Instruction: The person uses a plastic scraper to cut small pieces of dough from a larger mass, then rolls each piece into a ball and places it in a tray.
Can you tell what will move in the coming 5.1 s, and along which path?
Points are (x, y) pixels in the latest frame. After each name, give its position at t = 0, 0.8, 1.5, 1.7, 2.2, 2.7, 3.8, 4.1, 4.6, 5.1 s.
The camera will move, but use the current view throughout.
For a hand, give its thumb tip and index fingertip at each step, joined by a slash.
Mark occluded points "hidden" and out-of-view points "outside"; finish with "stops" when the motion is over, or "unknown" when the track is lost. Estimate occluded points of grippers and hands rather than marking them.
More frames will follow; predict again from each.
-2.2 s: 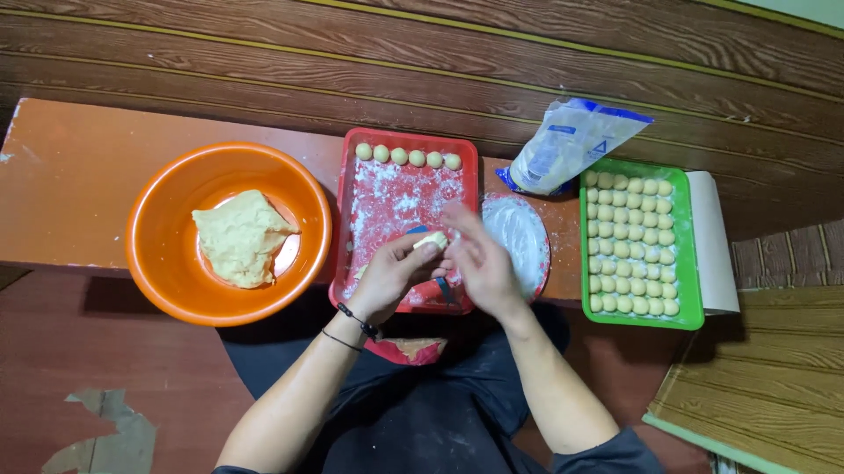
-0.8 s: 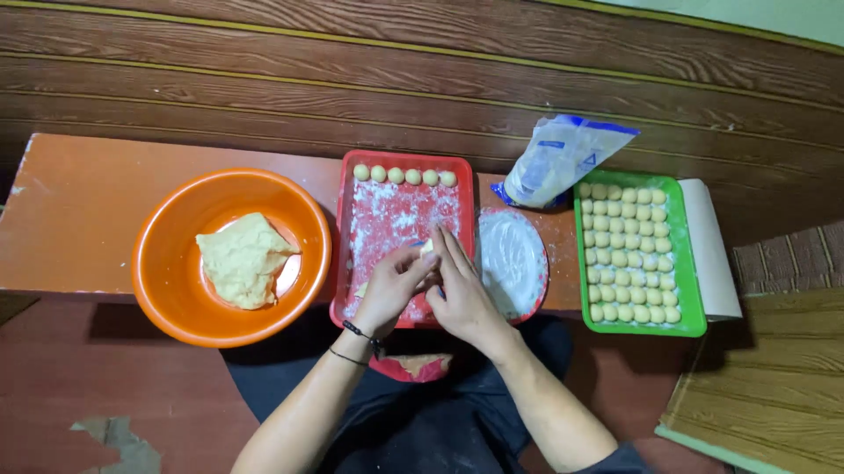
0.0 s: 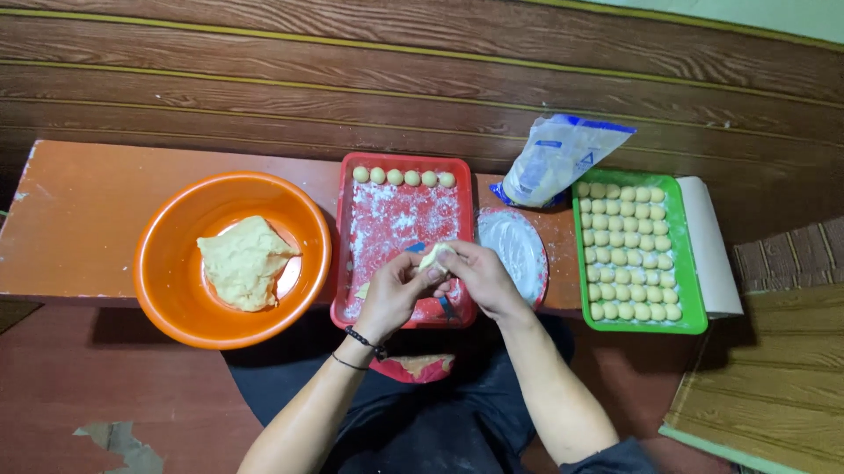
small pale yellow dough ball: (435, 257) (428, 242) (406, 275) hidden hidden hidden hidden hidden hidden hidden
left hand: (441, 268)/(438, 262) (429, 240)/(431, 225) (404, 236)/(416, 226) (416, 239)/(455, 224) (427, 269)/(454, 254) (427, 271)/(444, 257) (400, 235)/(429, 228) (410, 253)/(444, 244) (400, 232)/(424, 217) (395, 244)/(429, 232)
right hand: (441, 251)/(430, 243) (434, 263)/(437, 232) (455, 256)/(457, 219) (416, 282)/(421, 222) (432, 288)/(438, 211) (419, 249)/(426, 200) (405, 263)/(404, 209) (413, 258)/(414, 208) (397, 253)/(403, 201) (387, 279)/(388, 226)

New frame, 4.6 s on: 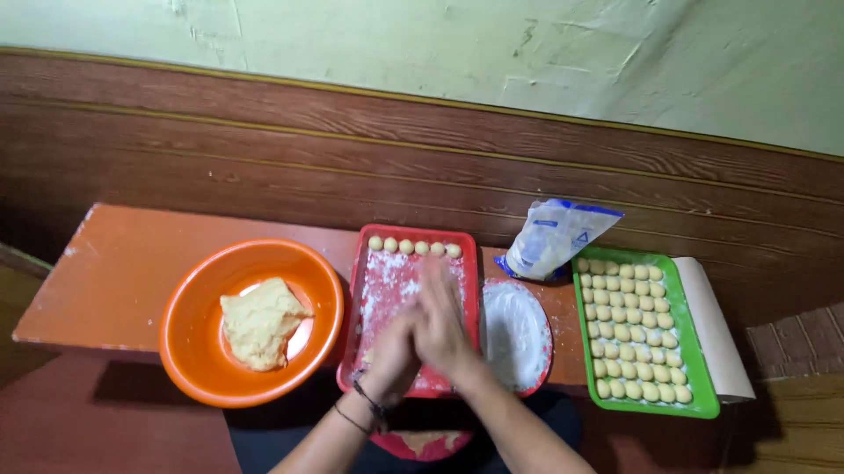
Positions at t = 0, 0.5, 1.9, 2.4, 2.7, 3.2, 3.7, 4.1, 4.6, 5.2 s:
left hand: (410, 296)/(432, 282) (405, 306)/(436, 296) (429, 320)/(453, 311) (429, 334)/(439, 323) (402, 332)/(419, 310) (381, 334)/(434, 325) (385, 327)/(427, 320) (397, 325)/(429, 321) (402, 305)/(423, 305) (396, 276)/(425, 270)
right hand: (406, 313)/(414, 267) (396, 338)/(400, 289) (417, 309)/(417, 272) (418, 319)/(416, 282) (415, 306)/(416, 264) (385, 341)/(380, 294) (353, 381)/(358, 322) (392, 343)/(398, 295) (393, 332)/(395, 285) (459, 307)/(463, 271)

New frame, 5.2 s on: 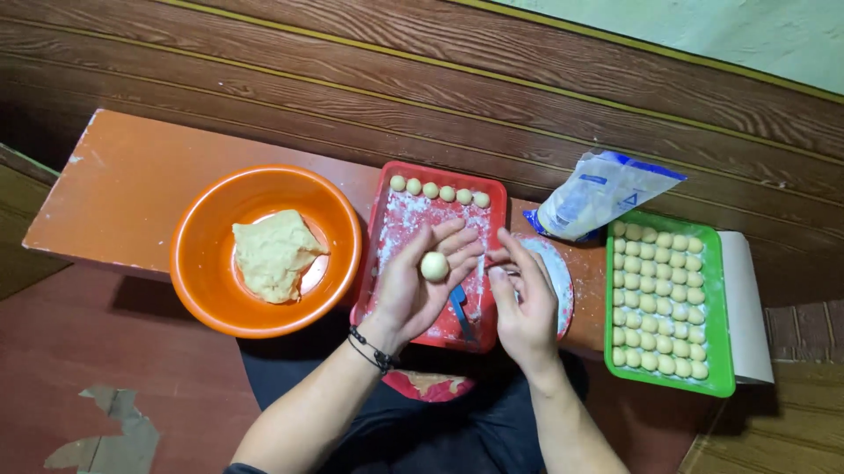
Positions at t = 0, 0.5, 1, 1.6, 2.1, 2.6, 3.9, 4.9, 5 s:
small pale yellow dough ball: (434, 266) (438, 276) (444, 280) (436, 279) (414, 219) (393, 196) stops
blue plastic scraper: (459, 303) (459, 303) (459, 303) (459, 303) (459, 303) hidden (449, 276) (440, 284) (439, 283)
small pale yellow dough piece: (392, 300) (392, 300) (392, 300) (392, 300) (392, 300) (392, 300) (431, 266) (423, 273) (423, 273)
left hand: (429, 223)/(461, 220) (444, 241)/(463, 219) (446, 242)/(466, 219) (435, 254)/(449, 225) (339, 251)/(340, 256) (331, 252)/(333, 273) (437, 279)/(425, 271) (423, 284)/(417, 270) (422, 282)/(416, 270)
right hand: (497, 267)/(507, 227) (529, 271)/(515, 211) (538, 273)/(531, 200) (432, 296)/(442, 262) (410, 231)/(416, 214) (387, 203)/(396, 188) (445, 296)/(445, 277) (446, 305)/(446, 297) (443, 305)/(445, 298)

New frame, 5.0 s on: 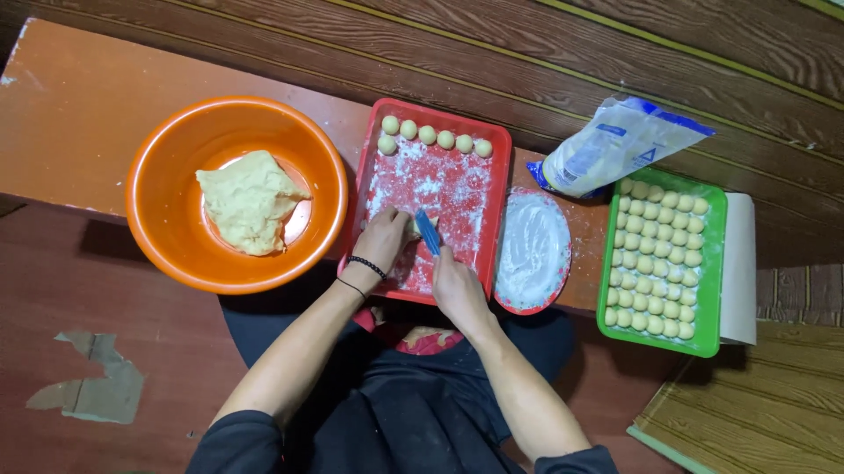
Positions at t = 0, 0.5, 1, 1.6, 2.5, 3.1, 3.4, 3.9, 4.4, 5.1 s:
blue plastic scraper: (431, 241) (416, 221) (423, 235) (437, 282) stops
small pale yellow dough piece: (413, 228) (428, 216) (428, 216) (421, 216) (357, 181) (427, 207) (466, 221) (436, 249) hidden hidden
left hand: (412, 237)/(405, 224) (400, 230)/(403, 222) (387, 226)/(391, 219) (393, 238)/(395, 235) (381, 178)/(380, 169) (419, 181)/(432, 202) (460, 213)/(463, 195) (451, 254)/(448, 240) (394, 199)/(393, 222) (424, 186)/(437, 223)
right hand: (434, 264)/(436, 257) (418, 247)/(422, 246) (431, 268)/(432, 262) (420, 228)/(427, 199) (440, 235)/(443, 227) (455, 247)/(454, 234) (462, 240)/(484, 211) (459, 261)/(460, 249) (443, 249)/(445, 242) (463, 256)/(454, 242)

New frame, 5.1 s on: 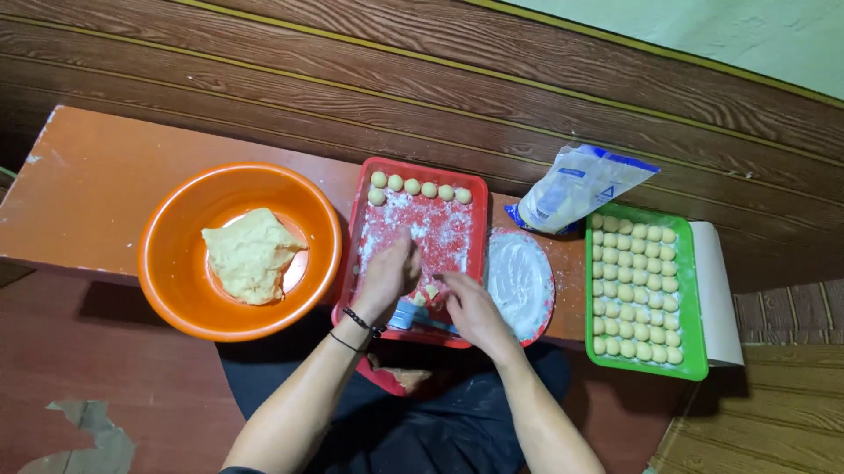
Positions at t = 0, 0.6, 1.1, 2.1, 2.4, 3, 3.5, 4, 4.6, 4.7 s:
small pale yellow dough piece: hidden (449, 263) (458, 259) (444, 260) (449, 259) (457, 260) (464, 261) (445, 280) stops
left hand: (406, 228)/(420, 261) (454, 280)/(448, 260) (458, 272)/(456, 261) (442, 264)/(438, 255) (444, 267)/(437, 252) (444, 272)/(441, 269) (469, 272)/(470, 266) (443, 262)/(455, 270) (450, 268)/(448, 262) (444, 274)/(443, 266)
right hand: (447, 290)/(438, 278) (451, 262)/(445, 251) (453, 245)/(434, 251) (449, 271)/(446, 250) (451, 269)/(448, 254) (455, 275)/(448, 258) (461, 247)/(443, 244) (445, 291)/(443, 243) (445, 268)/(436, 258) (448, 269)/(440, 260)

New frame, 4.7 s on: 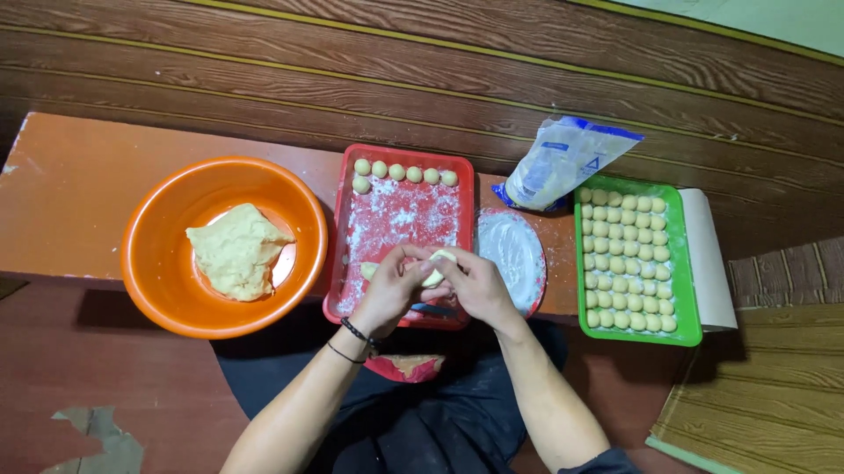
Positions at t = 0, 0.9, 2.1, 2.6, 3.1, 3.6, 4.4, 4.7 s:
left hand: (432, 260)/(430, 252) (432, 248)/(444, 247) (432, 262)/(432, 262) (444, 266)/(453, 279) (441, 267)/(442, 256) (440, 264)/(442, 255) (442, 260)/(442, 256) (434, 250)/(442, 249)
right hand: (434, 255)/(426, 246) (425, 288)/(421, 269) (436, 275)/(431, 257) (451, 263)/(443, 228) (439, 251)/(433, 234) (449, 259)/(444, 231) (443, 245)/(431, 237) (436, 270)/(431, 231)

